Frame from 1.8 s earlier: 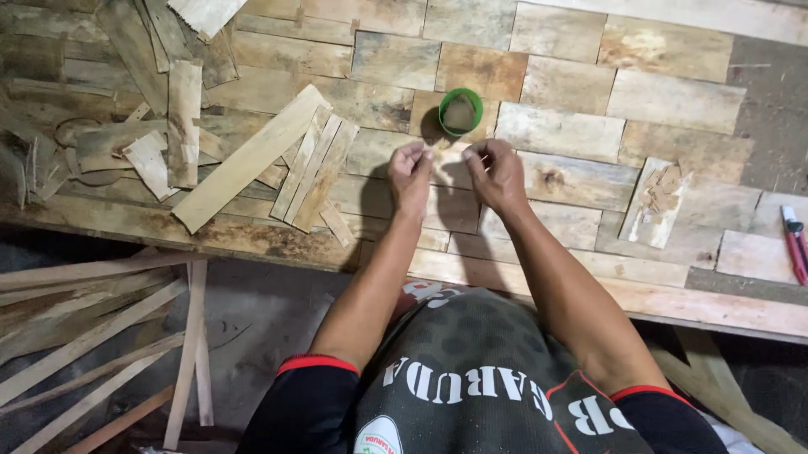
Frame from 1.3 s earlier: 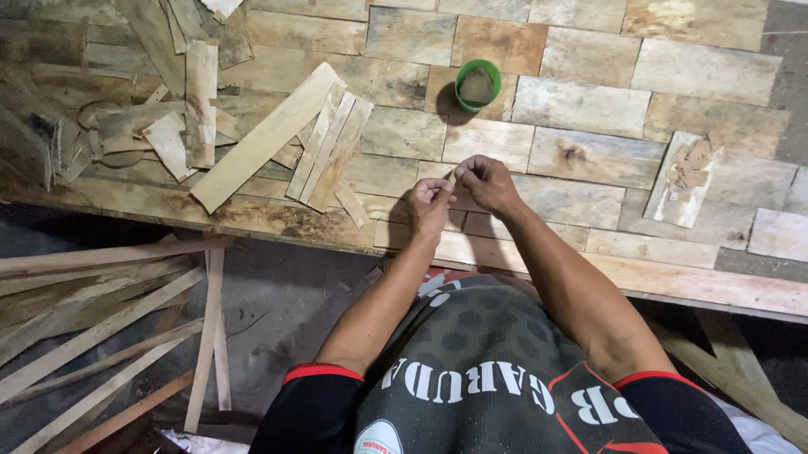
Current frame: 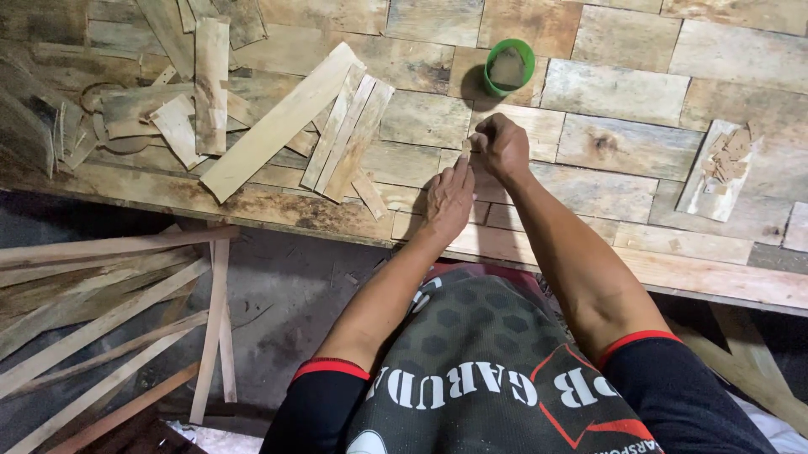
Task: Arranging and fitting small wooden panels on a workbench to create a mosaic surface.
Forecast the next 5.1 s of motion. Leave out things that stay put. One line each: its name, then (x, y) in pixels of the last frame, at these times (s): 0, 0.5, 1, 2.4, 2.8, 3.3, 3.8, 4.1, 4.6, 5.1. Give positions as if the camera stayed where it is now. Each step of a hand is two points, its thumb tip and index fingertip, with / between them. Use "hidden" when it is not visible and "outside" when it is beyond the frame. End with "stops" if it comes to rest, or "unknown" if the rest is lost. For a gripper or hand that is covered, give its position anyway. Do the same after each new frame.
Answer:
green plastic cup: (509, 67) (509, 67) (509, 67) (509, 67) (509, 67) (509, 67) (509, 67) (509, 67) (470, 77) (475, 85)
small brown tape strip: (467, 146) (467, 148) (468, 150) (499, 156) hidden hidden hidden hidden hidden hidden
small brown tape strip: hidden hidden hidden hidden (700, 203) (627, 204) (552, 193) (552, 179) (614, 219) (612, 214)
left hand: (472, 197)/(468, 167) (474, 200)/(469, 167) (476, 202)/(471, 167) (507, 191)/(491, 169) (522, 209)/(510, 185) (582, 219)/(573, 203) (547, 192)/(544, 189) (531, 171)/(521, 162) (486, 96)/(442, 45) (485, 100)/(434, 46)
right hand: (477, 133)/(482, 129) (463, 142)/(483, 136) (464, 151)/(484, 137) (712, 213)/(721, 198) (701, 212)/(709, 203) (636, 210)/(629, 204) (564, 199)/(559, 192) (574, 192)/(570, 186) (624, 223)/(621, 217) (623, 218)/(620, 212)

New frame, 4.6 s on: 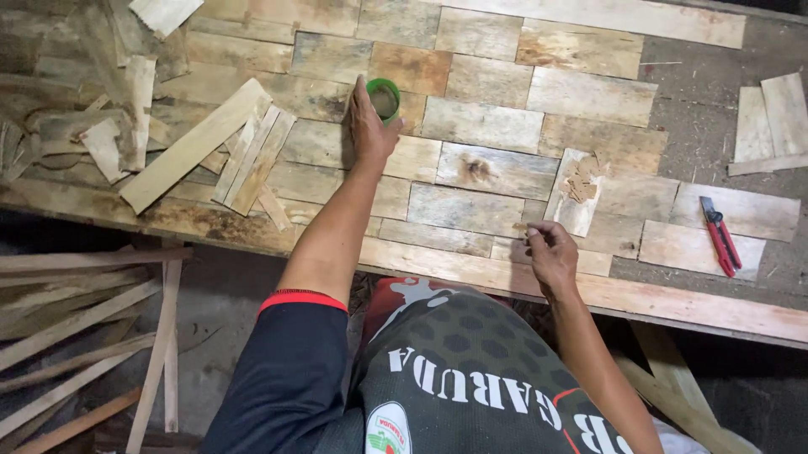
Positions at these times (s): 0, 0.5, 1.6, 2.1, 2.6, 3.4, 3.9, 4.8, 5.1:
green plastic cup: (381, 100) (383, 105) (395, 158) stops
small brown tape strip: (521, 227) (520, 223) (394, 162) (398, 164) (391, 165) (381, 164) (406, 194) (532, 209) (535, 210)
left hand: (403, 118)/(356, 74) (400, 121)/(347, 73) (392, 168)/(356, 162) (390, 158)/(357, 162) (386, 166)/(366, 152) (374, 164)/(353, 152) (402, 197)/(389, 188) (510, 251)/(523, 234) (518, 246)/(527, 231)
right hand: (529, 230)/(528, 226) (528, 225)/(527, 221) (402, 160)/(415, 149) (407, 160)/(417, 153) (402, 163)/(411, 148) (406, 191)/(389, 156) (416, 191)/(418, 191) (544, 199)/(542, 200) (542, 197)/(543, 196)

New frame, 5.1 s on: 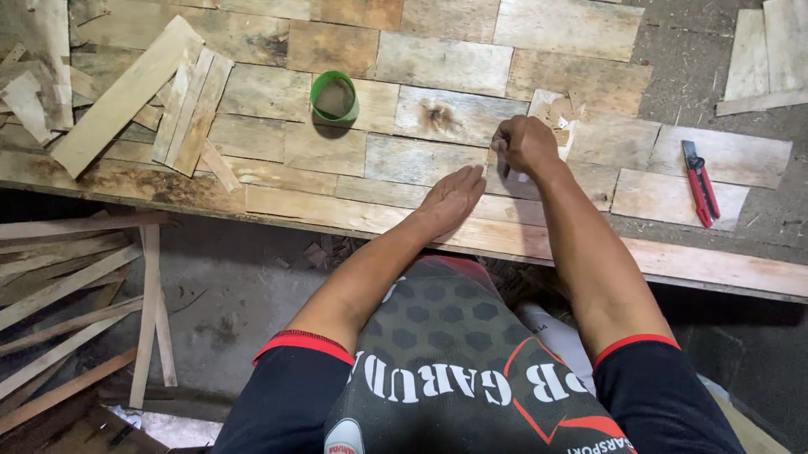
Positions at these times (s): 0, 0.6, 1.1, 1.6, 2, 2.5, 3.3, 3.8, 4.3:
left hand: (469, 199)/(479, 182) (469, 194)/(488, 168) (471, 197)/(490, 169) (469, 201)/(481, 183) (474, 215)/(486, 173) (464, 197)/(473, 144) (472, 184)/(473, 161) (395, 242)/(418, 231) (244, 151)/(292, 138)
right hand: (497, 143)/(499, 143) (491, 145)/(496, 145) (501, 132)/(514, 128) (500, 161)/(527, 120) (489, 155)/(517, 129) (489, 156)/(519, 131) (559, 180)/(563, 170) (551, 149)/(554, 131) (546, 144)/(550, 132)

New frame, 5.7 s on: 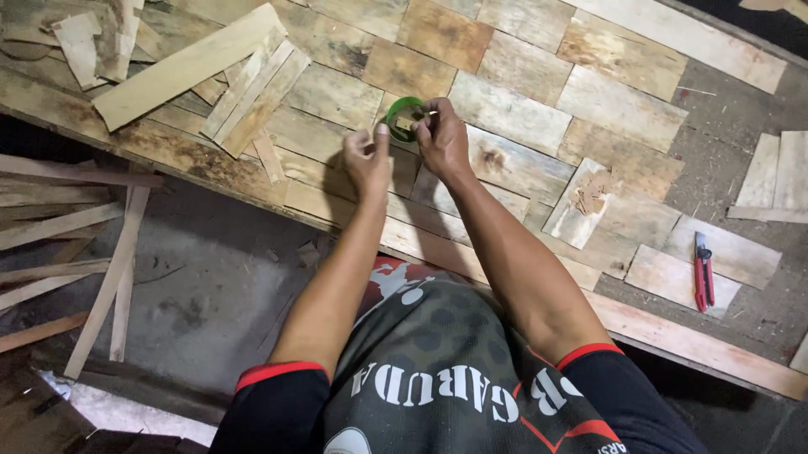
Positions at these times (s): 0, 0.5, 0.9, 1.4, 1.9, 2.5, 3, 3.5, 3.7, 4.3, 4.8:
small brown tape strip: (407, 124) (414, 124) (412, 125) (403, 127) (399, 132) (446, 161) (464, 158) (469, 139) stops
left hand: (378, 125)/(368, 129) (407, 122)/(378, 123) (396, 118)/(369, 114) (402, 128)/(384, 107) (397, 130)/(375, 115) (436, 151)/(427, 144) (460, 160)/(454, 159) (473, 180)/(472, 165) (473, 186)/(471, 164) (471, 186)/(470, 161) (467, 183)/(468, 159)
right hand: (416, 123)/(422, 111) (416, 124)/(430, 109) (427, 128)/(440, 110) (426, 133)/(434, 111) (425, 166)/(409, 128) (455, 151)/(453, 152) (473, 153)/(473, 154) (476, 131)/(481, 135) (474, 130)/(476, 131) (475, 130)/(476, 135) (472, 135)/(476, 138)

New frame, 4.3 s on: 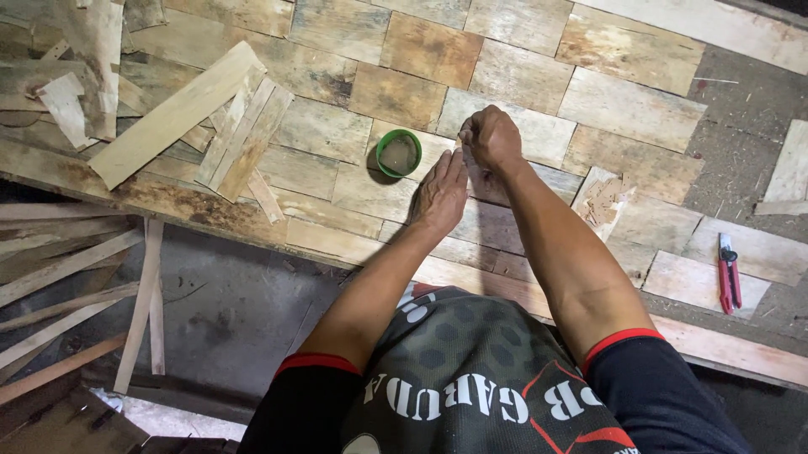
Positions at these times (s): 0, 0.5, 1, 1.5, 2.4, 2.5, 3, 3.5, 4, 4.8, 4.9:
left hand: (464, 191)/(462, 164) (459, 188)/(458, 162) (469, 193)/(459, 159) (469, 194)/(459, 157) (467, 196)/(458, 162) (466, 197)/(458, 162) (467, 197)/(457, 160) (466, 195)/(457, 162) (466, 197)/(452, 149) stops
right hand: (464, 131)/(466, 135) (461, 137)/(466, 139) (460, 133)/(474, 129) (461, 137)/(471, 95) (456, 142)/(475, 96) (455, 143)/(474, 97) (462, 136)/(471, 103) (460, 139)/(468, 133) (456, 138)/(469, 134) (453, 146)/(470, 132) (454, 145)/(471, 132)

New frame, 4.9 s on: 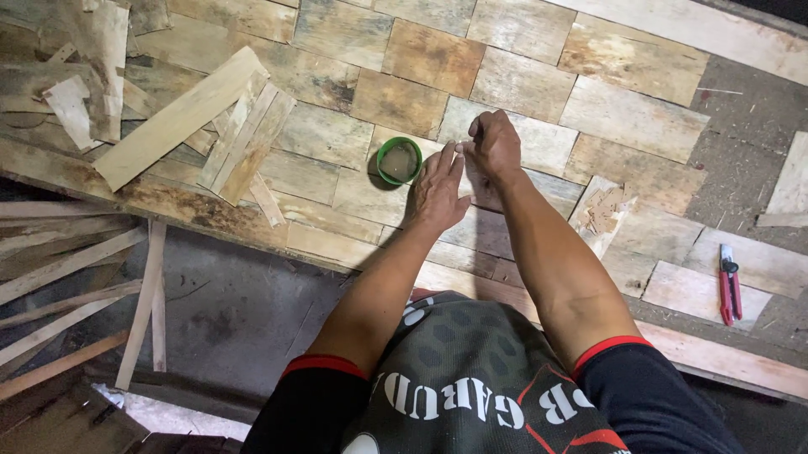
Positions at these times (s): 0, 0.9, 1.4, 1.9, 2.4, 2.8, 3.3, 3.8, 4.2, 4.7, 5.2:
small brown tape strip: hidden hidden hidden hidden hidden hidden hidden (496, 216) (455, 190) (409, 144) (406, 131)
left hand: (467, 201)/(459, 149) (467, 197)/(453, 150) (456, 220)/(454, 195) (455, 235)/(454, 215) (452, 240)/(451, 223) (451, 240)/(449, 223) (453, 241)/(451, 223) (496, 223)/(491, 201) (452, 192)/(452, 186) (404, 143)/(403, 138) (400, 125)/(370, 115)
right hand: (460, 147)/(477, 134) (481, 138)/(484, 133) (567, 243)/(567, 234) (626, 223)/(635, 209) (623, 193)/(627, 182) (599, 179)/(620, 170) (608, 181)/(620, 171) (512, 220)/(524, 184) (455, 203)/(463, 184) (416, 148)/(415, 142) (410, 136)/(421, 125)

